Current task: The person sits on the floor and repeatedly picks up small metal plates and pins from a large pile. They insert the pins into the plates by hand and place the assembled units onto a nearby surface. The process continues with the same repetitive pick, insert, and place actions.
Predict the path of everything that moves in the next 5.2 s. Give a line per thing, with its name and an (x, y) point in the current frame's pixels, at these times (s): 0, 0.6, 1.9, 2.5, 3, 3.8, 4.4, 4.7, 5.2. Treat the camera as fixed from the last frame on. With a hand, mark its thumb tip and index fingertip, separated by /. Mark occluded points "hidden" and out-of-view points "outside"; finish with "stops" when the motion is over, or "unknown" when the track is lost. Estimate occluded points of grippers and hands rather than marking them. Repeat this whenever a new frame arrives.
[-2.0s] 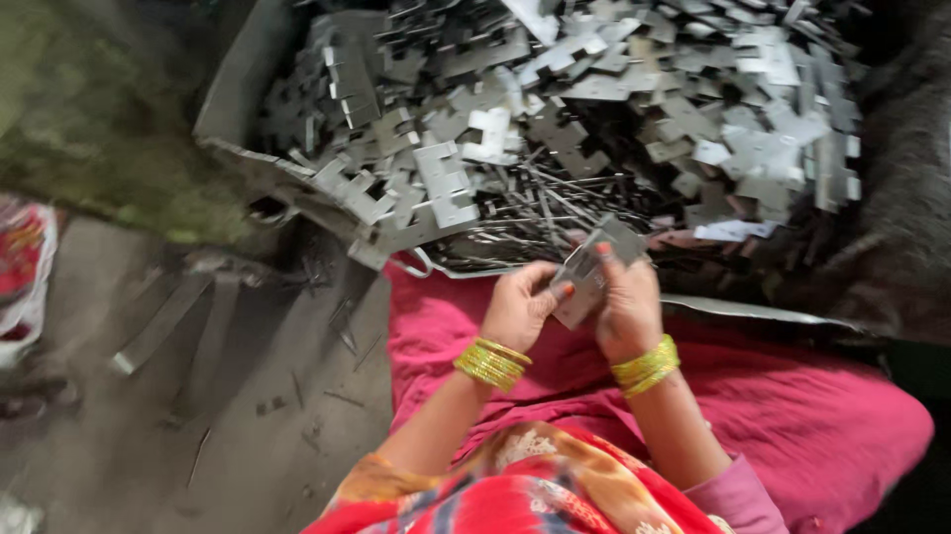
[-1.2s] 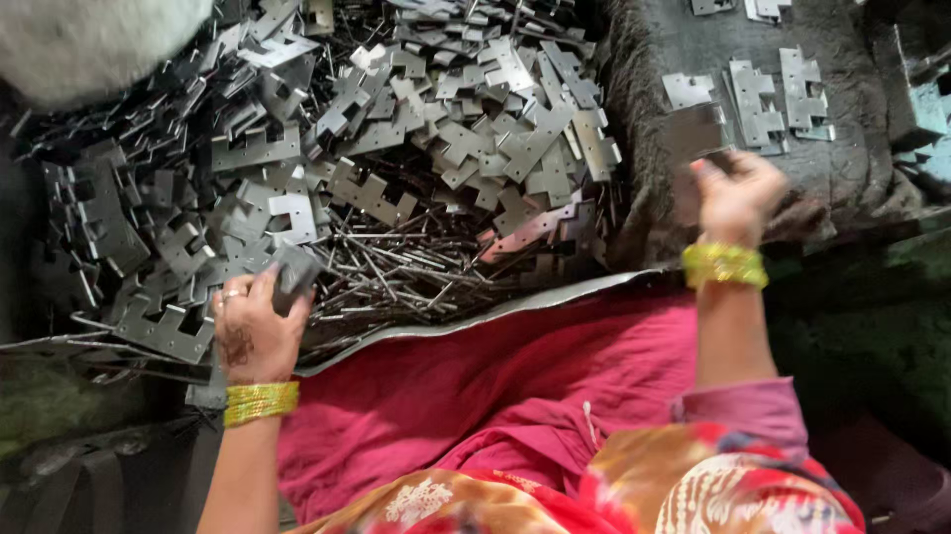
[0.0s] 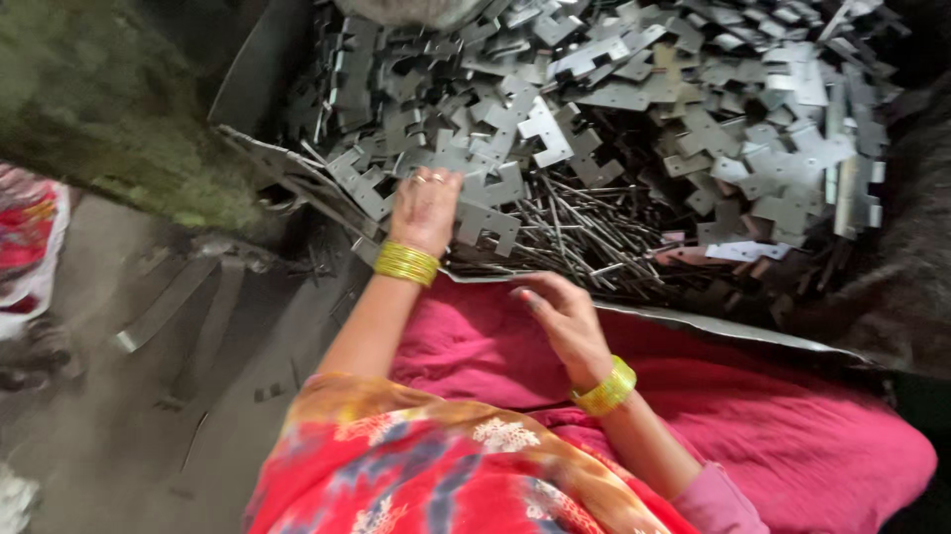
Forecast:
notched steel hinge plate: hidden (647, 188) (691, 322) (726, 337) (713, 306) (583, 301) (655, 257) (644, 274) (614, 288)
notched steel hinge plate: (478, 223) (478, 223) (618, 243) hidden hidden hidden hidden hidden hidden
left hand: (453, 203)/(456, 187) (553, 318)/(557, 279) (554, 229)/(553, 193) (626, 226)/(607, 208) (687, 289)/(686, 277) (556, 309)/(582, 263) (413, 105)/(349, 122) (424, 104)/(347, 107) (390, 145)/(336, 125)
right hand: (522, 293)/(513, 281) (624, 203)/(621, 203) (700, 299)/(690, 281) (742, 316)/(730, 301) (744, 281)/(717, 261) (608, 325)/(602, 296) (654, 274)/(661, 266) (648, 289)/(651, 268) (635, 305)/(634, 284)

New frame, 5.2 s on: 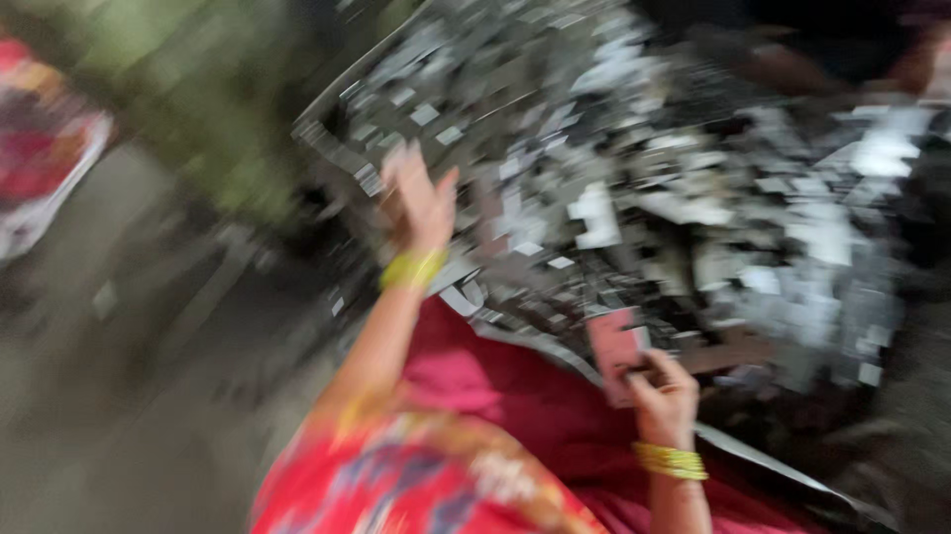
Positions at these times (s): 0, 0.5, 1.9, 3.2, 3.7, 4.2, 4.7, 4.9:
notched steel hinge plate: (617, 353) (618, 346) (666, 324) hidden hidden hidden hidden hidden
notched steel hinge plate: hidden (470, 235) (503, 270) hidden hidden hidden hidden hidden
left hand: (454, 171)/(415, 141) (463, 230)/(441, 204) (512, 267)/(495, 239) (598, 268)/(580, 230) (618, 262)/(595, 224) (605, 277)/(583, 239) (552, 238)/(573, 214) (562, 222)/(570, 218)
right hand: (633, 374)/(636, 354) (623, 362)/(630, 344) (677, 343)/(683, 328) (715, 305)/(742, 281) (665, 311)/(691, 292) (655, 315)/(676, 294) (637, 337)/(663, 309) (651, 338)/(670, 312)

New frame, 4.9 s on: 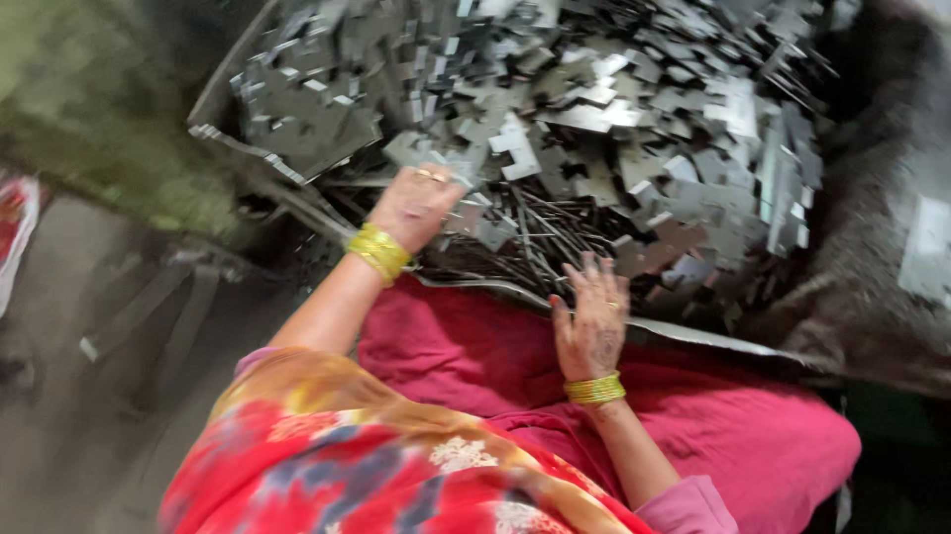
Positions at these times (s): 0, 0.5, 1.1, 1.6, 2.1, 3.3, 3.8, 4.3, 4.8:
notched steel hinge plate: (423, 157) (571, 283) (617, 259) (782, 298) (637, 251) (649, 289) (591, 317) outside hidden
notched steel hinge plate: hidden hidden hidden (673, 237) (507, 212) (628, 288) hidden hidden hidden
left hand: (441, 201)/(449, 194) (535, 285)/(564, 267) (569, 241)/(575, 229) (635, 233)/(631, 229) (503, 230)/(501, 209) (618, 268)/(605, 235) (571, 291)/(581, 286) (479, 198)/(476, 189) (476, 192)/(487, 171)
right hand: (552, 299)/(566, 267) (593, 268)/(567, 251) (628, 273)/(631, 273) (732, 284)/(724, 289) (654, 259)/(654, 268) (666, 267)/(638, 253) (611, 326)/(613, 300) (950, 257)/outside (614, 272)/(606, 262)

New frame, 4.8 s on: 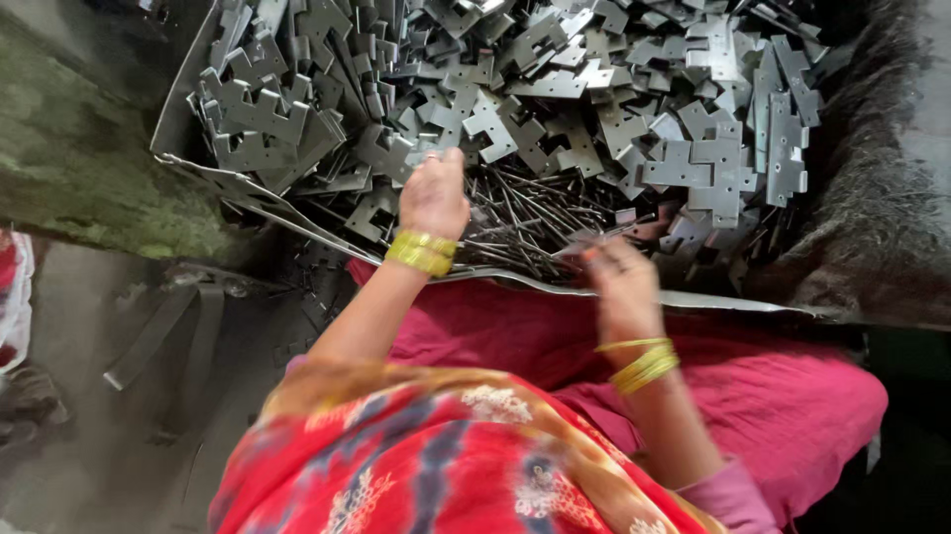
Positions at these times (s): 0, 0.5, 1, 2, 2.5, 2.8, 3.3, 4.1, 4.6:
notched steel hinge plate: hidden (569, 213) (519, 182) (647, 272) (618, 257) (605, 259) (630, 244) hidden hidden
notched steel hinge plate: hidden hidden hidden (548, 160) (591, 268) (588, 250) hidden hidden hidden
notched steel hinge plate: hidden hidden hidden hidden hidden hidden hidden (471, 159) (505, 192)
left hand: (448, 186)/(455, 162) (494, 217)/(491, 187) (471, 149)/(465, 153) (533, 166)/(532, 156) (609, 216)/(637, 176) (589, 261)/(579, 223) (489, 216)/(488, 217) (476, 172)/(447, 155) (497, 184)/(499, 182)
right hand: (595, 250)/(587, 241) (585, 195)/(567, 185) (543, 189)/(543, 191) (656, 250)/(647, 237) (631, 223)/(594, 215) (606, 230)/(601, 222) (680, 256)/(672, 239) (540, 262)/(530, 256) (541, 195)/(522, 195)

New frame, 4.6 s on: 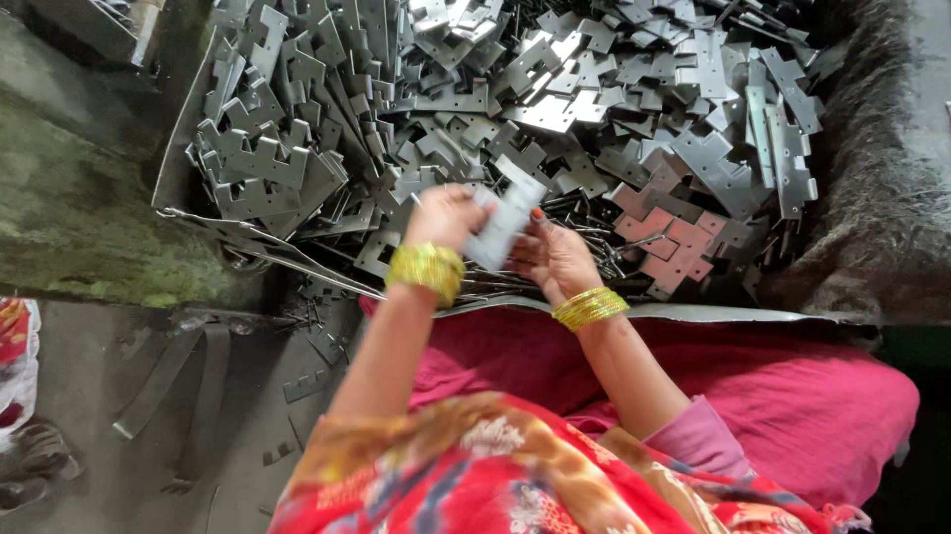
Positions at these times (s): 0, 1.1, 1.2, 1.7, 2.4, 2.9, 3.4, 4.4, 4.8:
notched steel hinge plate: (505, 215) (902, 286) (848, 302) (611, 285) (591, 294) (881, 221) outside hidden hidden
notched steel hinge plate: hidden hidden hidden (532, 218) (570, 286) hidden hidden hidden hidden
notched steel hinge plate: hidden hidden hidden hidden hidden hidden hidden (652, 244) (672, 268)
thin steel pin: hidden (877, 255) (813, 306) (595, 286) hidden hidden hidden hidden hidden
left hand: (497, 207)/(498, 205) (716, 163)/(699, 139) (720, 168)/(696, 150) (522, 210)/(515, 200) (562, 303)/(573, 247) (485, 195)/(471, 169) (506, 180)/(491, 174) (551, 221)/(549, 206) (556, 230)/(553, 212)
right hand: (541, 216)/(522, 217) (891, 248)/(880, 250) (852, 268)/(844, 265) (620, 254)/(602, 249) (606, 283)/(617, 246) (859, 243)/(885, 230) (783, 219)/(785, 214) (595, 273)/(596, 268) (642, 238)/(622, 239)

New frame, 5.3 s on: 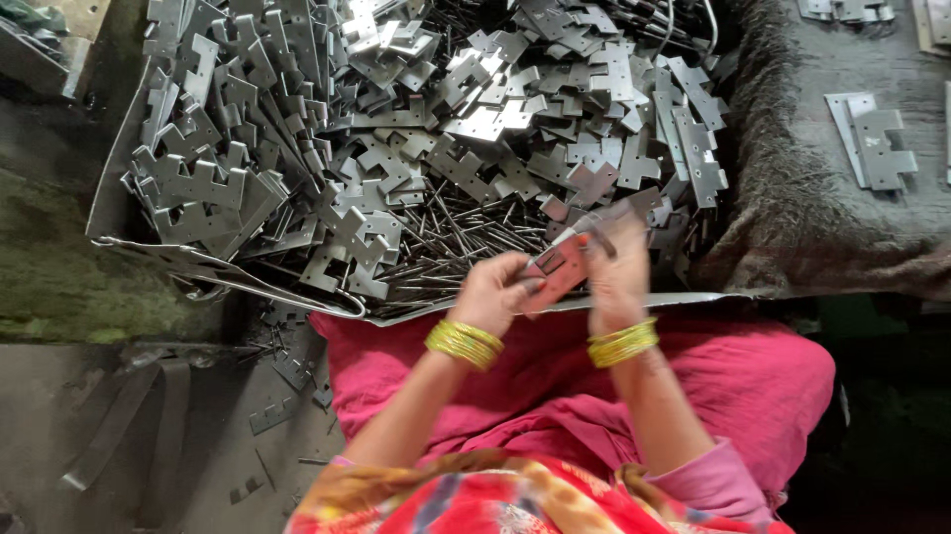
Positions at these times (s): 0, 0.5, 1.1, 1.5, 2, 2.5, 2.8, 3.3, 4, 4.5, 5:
notched steel hinge plate: (565, 266) (767, 134) (805, 115) stops
notched steel hinge plate: hidden hidden hidden hidden (460, 208) (646, 206) (585, 222) (690, 189) (550, 256) (521, 260) (903, 86)
notched steel hinge plate: hidden hidden hidden hidden hidden (471, 247) (419, 233) (436, 210) (530, 255) hidden hidden
thin steel pin: hidden hidden hidden hidden hidden hidden hidden (606, 207) (533, 232) hidden hidden
left hand: (534, 289)/(540, 271) (432, 134)/(432, 135) (451, 213)/(435, 226) (455, 167)/(436, 162) (461, 194)/(455, 194) (453, 243)/(442, 238) (422, 237)/(425, 232) (431, 214)/(425, 205) (526, 253)/(508, 234) (452, 219)/(442, 224) (381, 173)/(370, 179)
right hand: (577, 236)/(601, 203) (748, 161)/(786, 149) (525, 265)/(530, 231) (543, 278)/(543, 256) (540, 240)/(500, 250) (609, 217)/(612, 189) (569, 236)/(569, 221) (642, 202)/(646, 189) (544, 232)/(533, 226) (545, 268)/(542, 249) (895, 105)/(948, 92)

